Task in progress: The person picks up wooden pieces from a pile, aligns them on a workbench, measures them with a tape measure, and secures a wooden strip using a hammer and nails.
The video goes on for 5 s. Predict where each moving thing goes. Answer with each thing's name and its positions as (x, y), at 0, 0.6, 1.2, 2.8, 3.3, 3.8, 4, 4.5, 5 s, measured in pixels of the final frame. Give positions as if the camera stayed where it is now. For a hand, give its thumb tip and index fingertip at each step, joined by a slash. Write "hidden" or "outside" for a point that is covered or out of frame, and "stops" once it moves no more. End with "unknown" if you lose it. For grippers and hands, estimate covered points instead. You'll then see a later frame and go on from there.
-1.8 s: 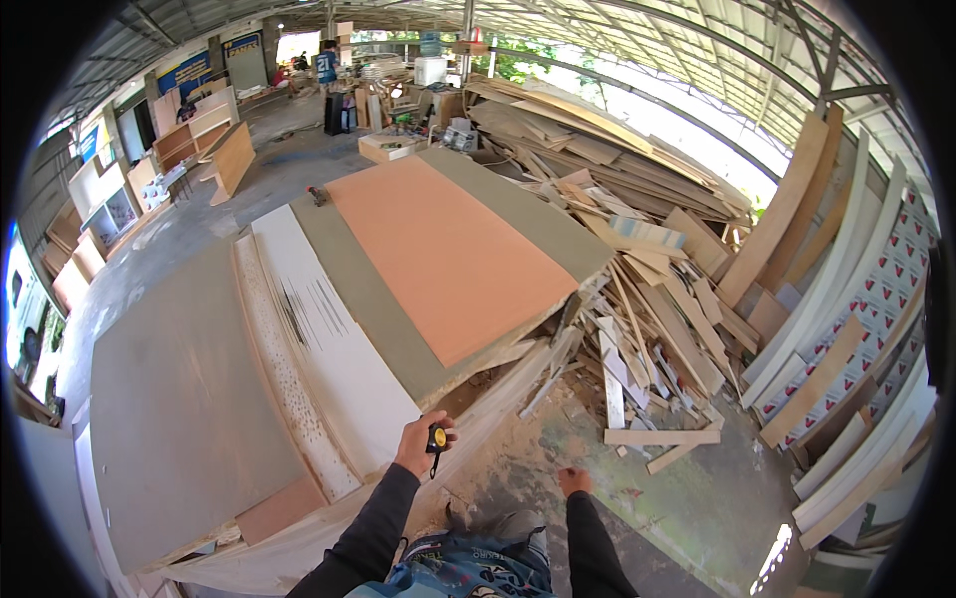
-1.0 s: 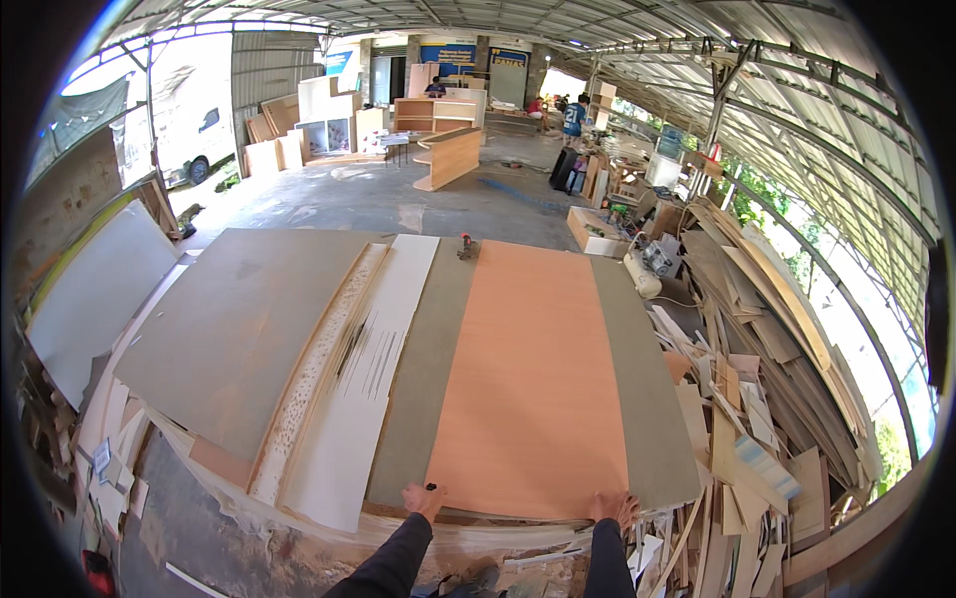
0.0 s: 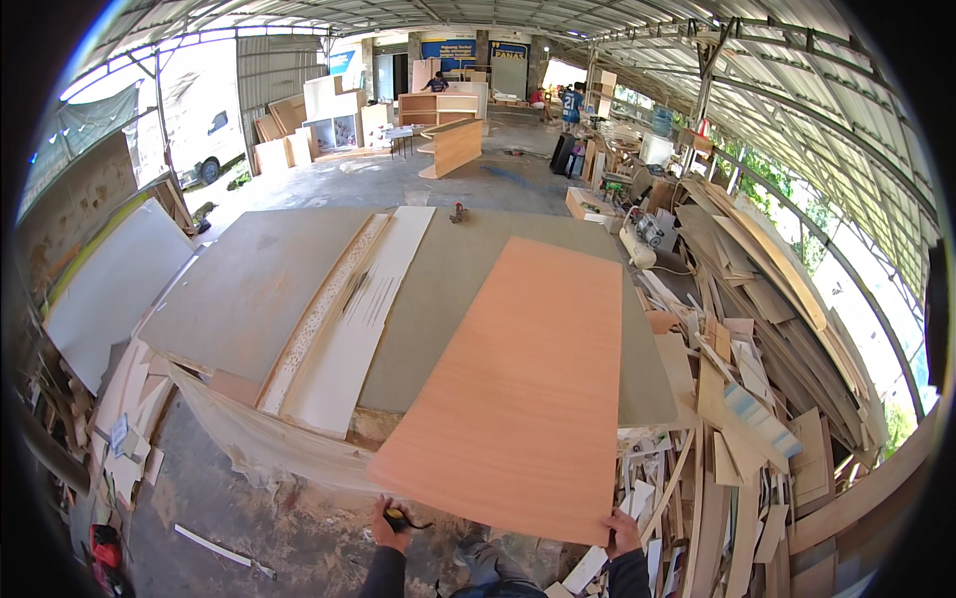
black and yellow tape measure: (396, 519) outside hidden hidden hidden hidden hidden (54, 445) (71, 382)
orange wood-grain laminate sheet: (526, 381) (504, 470) (432, 584) hidden (58, 465) (60, 411) (66, 385) (79, 343) (100, 328)
left hand: (376, 498)/(391, 503) outside/(382, 582) unknown
right hand: (604, 518)/(601, 507) (568, 552)/(534, 552) (583, 478)/(571, 474) (155, 527)/(155, 521) (114, 477)/(116, 474) (117, 436)/(121, 441) (120, 412)/(123, 413) (130, 374)/(133, 376) (150, 347)/(152, 350)

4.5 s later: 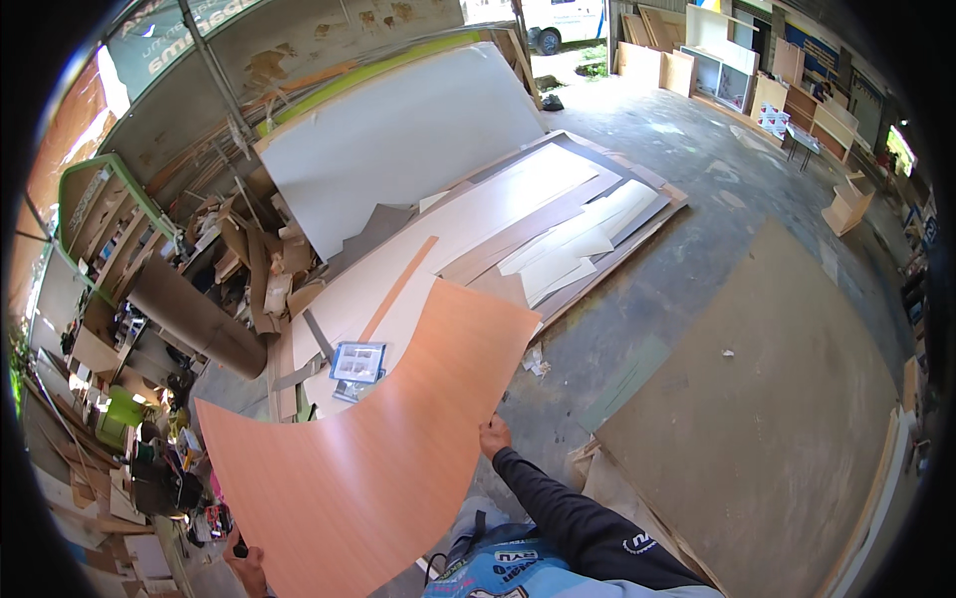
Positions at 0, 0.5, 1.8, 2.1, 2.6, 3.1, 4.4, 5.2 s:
black and yellow tape measure: (241, 549) (297, 360) (451, 314) (473, 336) (520, 383) (581, 509) (525, 585) (397, 587)
orange wood-grain laminate sheet: (391, 446) (437, 366) (501, 273) stops
left hand: (254, 545)/(234, 528) (306, 365)/(305, 346) (460, 319)/(461, 315) (477, 369)/(476, 370) (514, 395)/(512, 392) (568, 525)/(569, 509) (534, 597)/(521, 593) (412, 584)/(410, 590)
right hand: (486, 417)/(487, 414) (519, 325)/(518, 329) (562, 437)/(564, 443) (538, 398)/(542, 403) (535, 548)/(534, 548) outside outside (575, 541)/(577, 539)

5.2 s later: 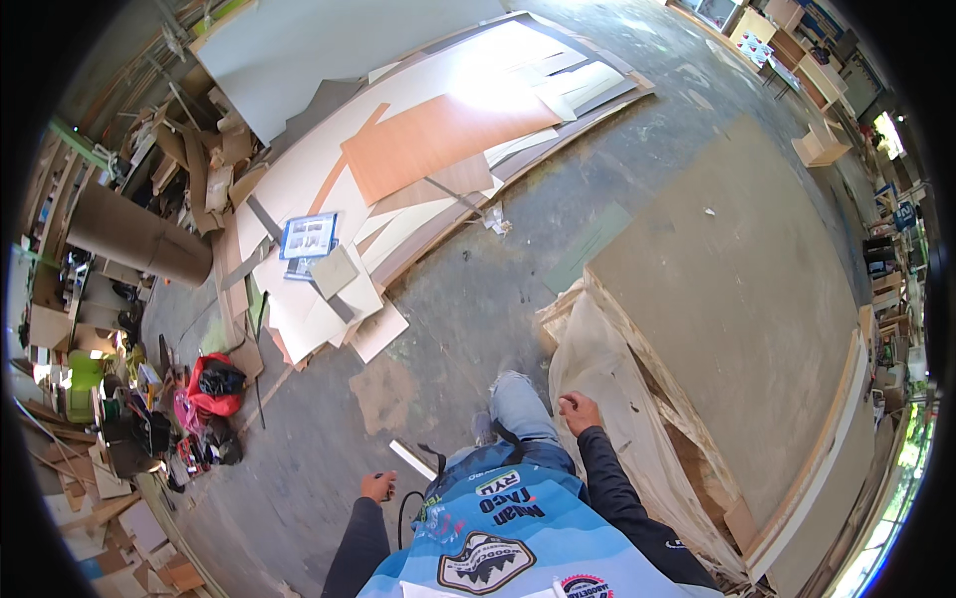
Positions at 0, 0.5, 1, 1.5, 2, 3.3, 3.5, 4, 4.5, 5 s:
black and yellow tape measure: (379, 478) (369, 300) (429, 178) (569, 93) (618, 91) (802, 187) (817, 221) (855, 338) (851, 398) (862, 368)
left hand: (394, 472)/(393, 479) (388, 312)/(387, 314) (431, 184)/(435, 188) (567, 95)/(567, 98) (623, 95)/(616, 96) (806, 196)/(803, 194) (817, 226)/(815, 226) (854, 337)/(853, 341) (849, 387)/(849, 400) (864, 379)/(859, 379)
right hand: (562, 400)/(562, 399) (537, 272)/(537, 272) (575, 203)/(576, 206) (649, 125)/(649, 129) (713, 116)/(713, 119) (809, 212)/(806, 216) (833, 248)/(831, 251) (851, 346)/(849, 348) (847, 410)/(842, 407) (855, 385)/(850, 385)

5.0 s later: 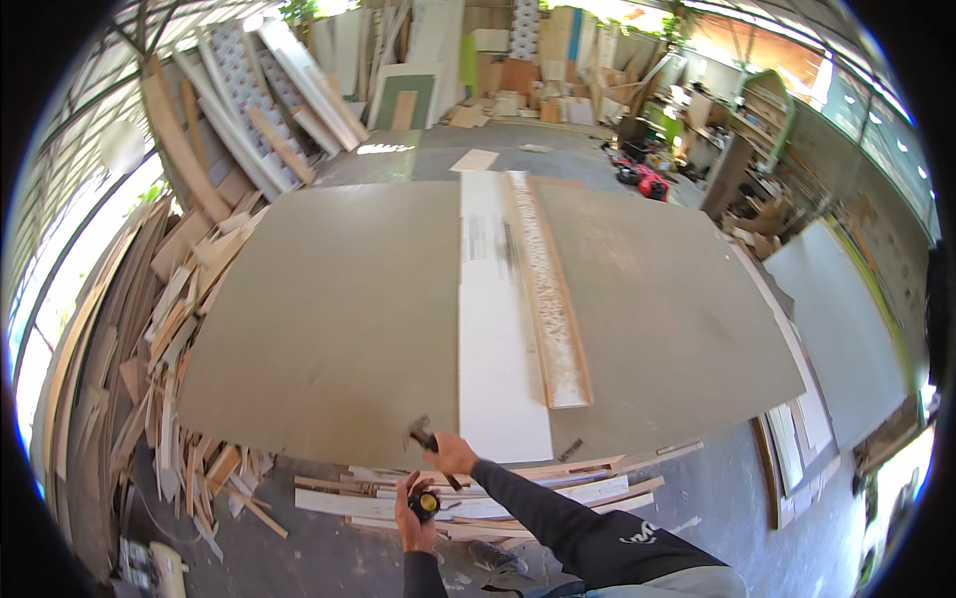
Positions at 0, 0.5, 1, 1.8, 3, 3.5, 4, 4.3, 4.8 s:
black and yellow tape measure: (424, 502) (580, 557) (713, 586) (807, 482) (803, 347) (779, 282) (737, 225) (710, 204) (674, 179)
claw hammer with red and black handle: (432, 447) (628, 544) (763, 582) (833, 468) (817, 327) (787, 260) (741, 203) (713, 185) (675, 156)
left hand: (405, 484)/(420, 474) (589, 538)/(589, 531) (726, 570)/(723, 574) (814, 474)/(811, 479) (805, 337)/(802, 341) (778, 273)/(775, 276) (732, 217)/(730, 219) (704, 196)/(703, 199) (668, 169)/(668, 174)
right hand: (426, 455)/(436, 449) (595, 565)/(604, 535) outside/(731, 587) (806, 496)/(807, 491) (806, 351)/(804, 344) (782, 286)/(777, 278) (738, 226)/(734, 221) (710, 206)/(705, 202) (676, 175)/(671, 172)

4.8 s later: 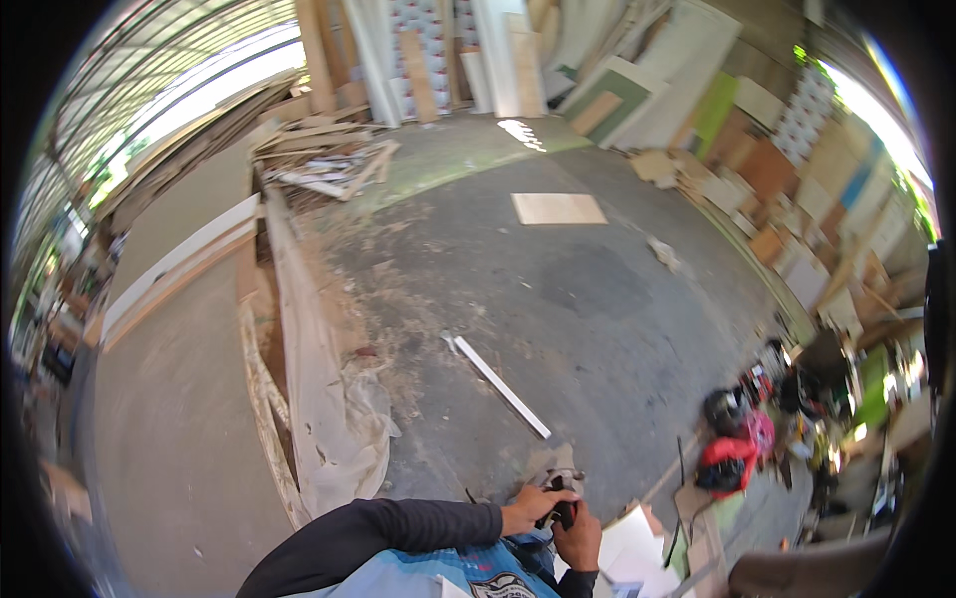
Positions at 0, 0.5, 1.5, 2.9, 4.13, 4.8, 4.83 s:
black and yellow tape measure: (544, 517) (583, 385) (423, 227) (268, 235) (277, 246) (289, 259) (293, 259)
claw hammer with red and black handle: (565, 501) (602, 354) (422, 190) (234, 199) hidden (224, 196) (224, 196)
long white panel with dark cut marks: (176, 257) (176, 257) (176, 257) (176, 257) (177, 228) (187, 201) (187, 196)
left hand: (574, 494)/(568, 496) (600, 360)/(596, 370) (431, 217)/(435, 221) (254, 240)/(260, 238) (263, 257)/(269, 252) (278, 273)/(274, 269) (283, 275)/(278, 270)
right hand: (555, 522)/(573, 505) (600, 381)/(606, 368) (437, 216)/(435, 214) (242, 212)/(243, 207) (235, 197)/(245, 198) (248, 185)/(248, 180) (244, 187)/(243, 183)

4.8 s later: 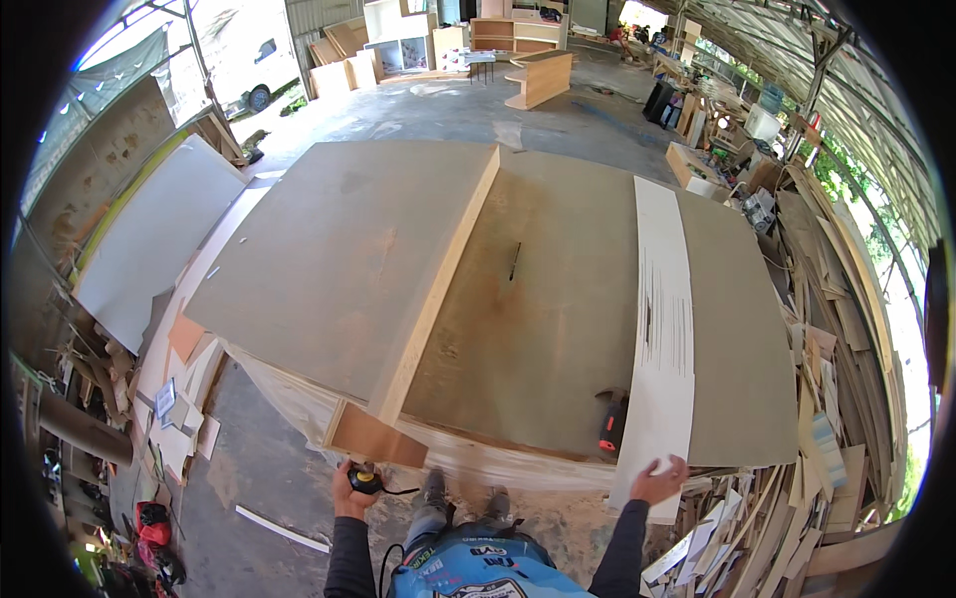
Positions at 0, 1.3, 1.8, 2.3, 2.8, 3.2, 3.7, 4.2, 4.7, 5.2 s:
black and yellow tape measure: (364, 478) outside outside (199, 579) outside outside outside outside outside hidden
long white panel with dark cut marks: (665, 332) (631, 371) hidden hidden hidden hidden hidden hidden hidden hidden
long wooden T-shaped guide fence: (441, 287) (384, 311) (347, 326) hidden hidden hidden hidden hidden hidden hidden
slim rusty metal tool: hidden outside outside (193, 576) (170, 566) (175, 525) (147, 567) (141, 587) (146, 591) hidden
left hand: (348, 453)/(361, 453) outside outside (190, 580)/(192, 574) outside outside outside outside outside outside
right hand: (660, 459)/(673, 459) (341, 418)/(338, 376) (319, 439)/(311, 414) (192, 565)/(196, 564) (169, 561)/(175, 562) (177, 526)/(179, 531) (146, 566)/(149, 570) (141, 587)/(143, 590) (146, 591)/(149, 592) outside

